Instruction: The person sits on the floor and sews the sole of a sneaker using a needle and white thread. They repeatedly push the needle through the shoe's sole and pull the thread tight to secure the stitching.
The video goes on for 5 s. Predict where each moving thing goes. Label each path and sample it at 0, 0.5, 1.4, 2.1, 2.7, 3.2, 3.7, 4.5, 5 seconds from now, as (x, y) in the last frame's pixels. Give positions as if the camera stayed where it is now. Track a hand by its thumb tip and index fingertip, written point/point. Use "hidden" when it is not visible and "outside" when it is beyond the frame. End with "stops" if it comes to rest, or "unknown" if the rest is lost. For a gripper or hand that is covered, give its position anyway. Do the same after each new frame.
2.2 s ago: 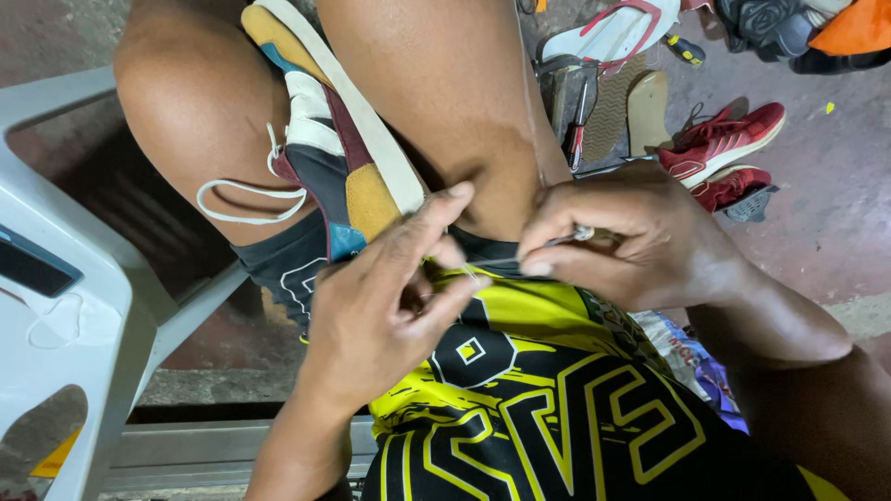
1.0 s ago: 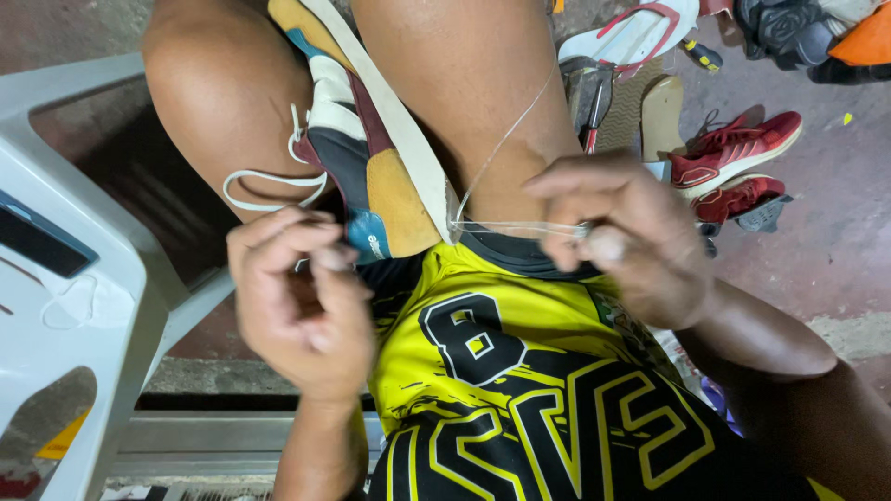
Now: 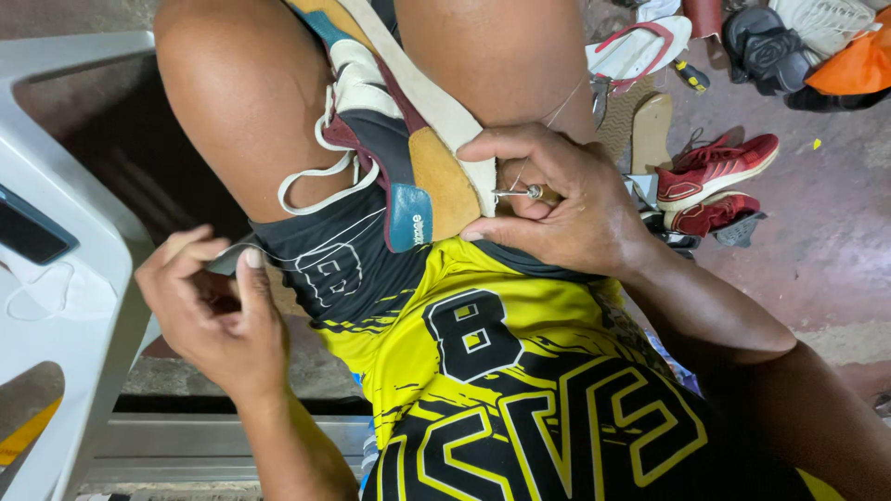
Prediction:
multicolored sneaker with white sole: (397, 118) (399, 122) (393, 113) (385, 99) (376, 113) (384, 106) (388, 106) (402, 114) (392, 115)
sewing awl needle with handle: (535, 192) (536, 198) (518, 228) (564, 171) (601, 126) (501, 222) (533, 209) hidden hidden
white thread: (522, 174) (516, 183) (532, 108) (532, 106) (523, 124) (538, 120) stops
left hand: (252, 249)/(237, 260) (427, 204)/(437, 188) (418, 209)/(433, 201) (458, 209)/(433, 213) (395, 204)/(398, 166) (388, 210)/(395, 158) (476, 238)/(430, 164) (491, 235)/(449, 173) (486, 234)/(448, 181)
right hand: (470, 233)/(471, 151) (493, 245)/(491, 124) (477, 222)/(500, 222) (433, 188)/(461, 193) (608, 140)/(579, 128) (507, 229)/(479, 196) (545, 199)/(514, 188) (528, 221)/(518, 200) (510, 196)/(509, 193)

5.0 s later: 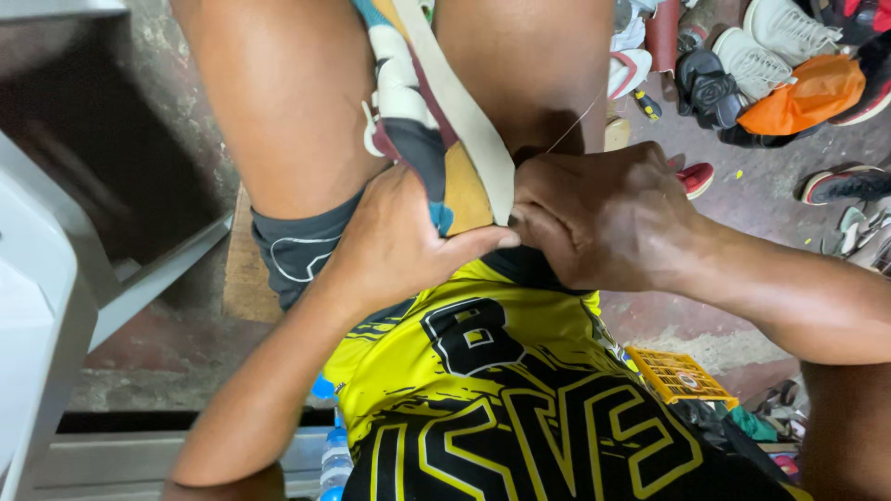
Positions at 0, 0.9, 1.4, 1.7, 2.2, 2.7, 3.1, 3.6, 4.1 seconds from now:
multicolored sneaker with white sole: (432, 104) (424, 78) (417, 102) (402, 95) (403, 85) (411, 91) (383, 89) (385, 86) (399, 82)
sewing awl needle with handle: hidden (585, 173) hidden hidden hidden (536, 199) (542, 203) (549, 209) (615, 196)
white thread: (571, 129) (600, 123) (572, 130) (554, 122) (543, 99) (552, 101) (532, 111) (544, 103) (528, 133)
left hand: (507, 241)/(466, 180) (402, 264)/(388, 263) (427, 207)/(422, 224) (421, 218)/(404, 246) (423, 219)/(403, 244) (422, 214)/(401, 242) (400, 216)/(385, 236) (395, 194)/(402, 208) (354, 198)/(350, 184)
right hand: (532, 202)/(534, 200) (564, 192)/(563, 176) (563, 220)/(549, 203) (558, 230)/(546, 208) (535, 226)/(552, 206) (527, 214)/(574, 201) (548, 227)/(583, 202) (528, 229)/(540, 202) (566, 205)/(582, 204)

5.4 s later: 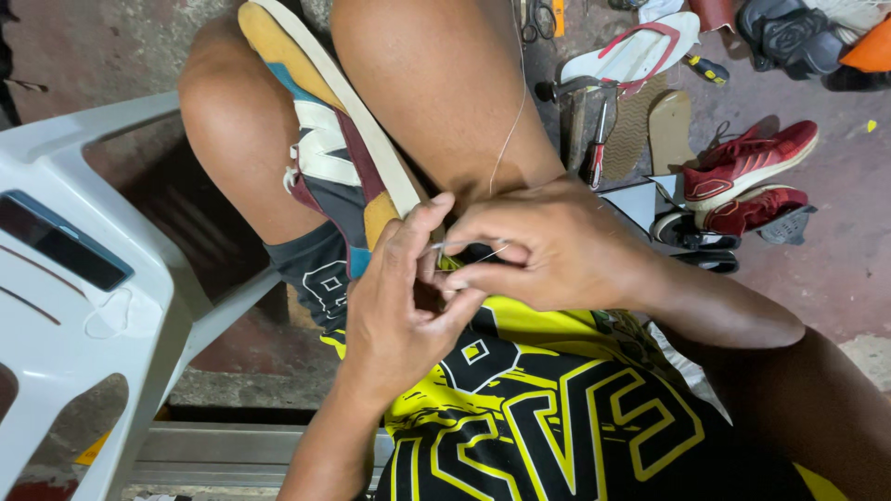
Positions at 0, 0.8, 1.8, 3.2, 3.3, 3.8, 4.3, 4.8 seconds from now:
multicolored sneaker with white sole: (340, 142) (333, 153) (379, 138) (367, 154) (365, 156) (371, 159) (385, 164) (327, 162)
sewing awl needle with handle: (501, 246) hidden (529, 202) (520, 227) (519, 233) (473, 258) (474, 280) (606, 191)
white thread: (504, 150) (481, 192) (506, 200) (492, 229) (496, 232) (524, 157) (531, 172) (513, 180)
left hand: (483, 284)/(437, 193) (495, 279)/(413, 180) (332, 249)/(314, 299) (393, 238)/(362, 268) (400, 246)/(376, 259) (448, 249)/(430, 251) (407, 236)/(405, 258) (350, 262)/(352, 203)
right hand: (469, 271)/(470, 253) (546, 238)/(526, 199) (471, 256)/(480, 155) (493, 285)/(501, 207) (504, 258)/(513, 231) (434, 246)/(460, 254) (435, 261)/(455, 269) (600, 164)/(576, 193)

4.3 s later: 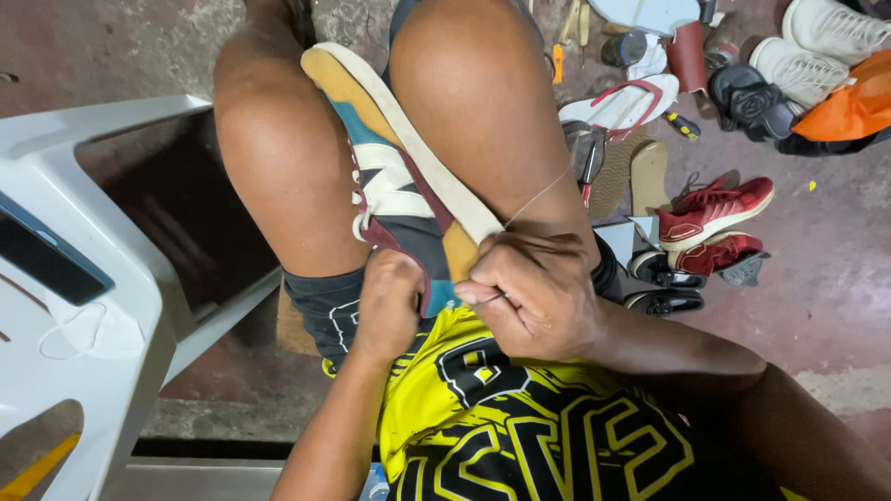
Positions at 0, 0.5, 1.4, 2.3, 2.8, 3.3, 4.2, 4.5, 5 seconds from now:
multicolored sneaker with white sole: (401, 178) (353, 173) (370, 166) (400, 161) (404, 162) (400, 164) (371, 156) (375, 144) (379, 153)
sewing awl needle with handle: (504, 296) (635, 217) (475, 281) hidden hidden hidden (539, 224) (538, 226) (554, 221)
white thread: (540, 195) (528, 201) (537, 181) (537, 181) (537, 181) (537, 181) (518, 168) (528, 167) (533, 166)
left hand: (420, 251)/(417, 272) (371, 274)/(372, 215) (397, 268)/(405, 219) (481, 289)/(409, 267) (484, 272)/(441, 227) (476, 265)/(443, 213) (403, 252)/(397, 250) (337, 269)/(350, 282) (402, 257)/(392, 273)
right hand: (464, 277)/(486, 285) (633, 192)/(604, 217) (507, 286)/(468, 260) (546, 248)/(507, 229) (529, 264)/(512, 238) (495, 240)/(501, 240) (504, 232)/(513, 224) (515, 238)/(515, 229) (527, 232)/(523, 221)

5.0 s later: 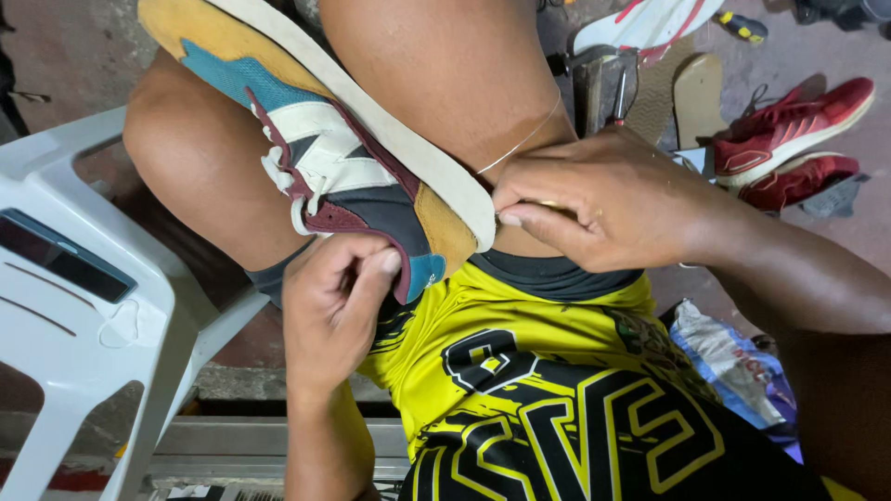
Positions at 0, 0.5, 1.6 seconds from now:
multicolored sneaker with white sole: (341, 153) (329, 173) (343, 177)
sewing awl needle with handle: (543, 205) (490, 232) hidden
white thread: (522, 141) (508, 149) (503, 148)
left hand: (384, 258)/(378, 274) (375, 250)/(389, 276) (388, 271)/(405, 268)
right hand: (513, 219)/(509, 207) (500, 229)/(496, 220) (500, 257)/(508, 238)

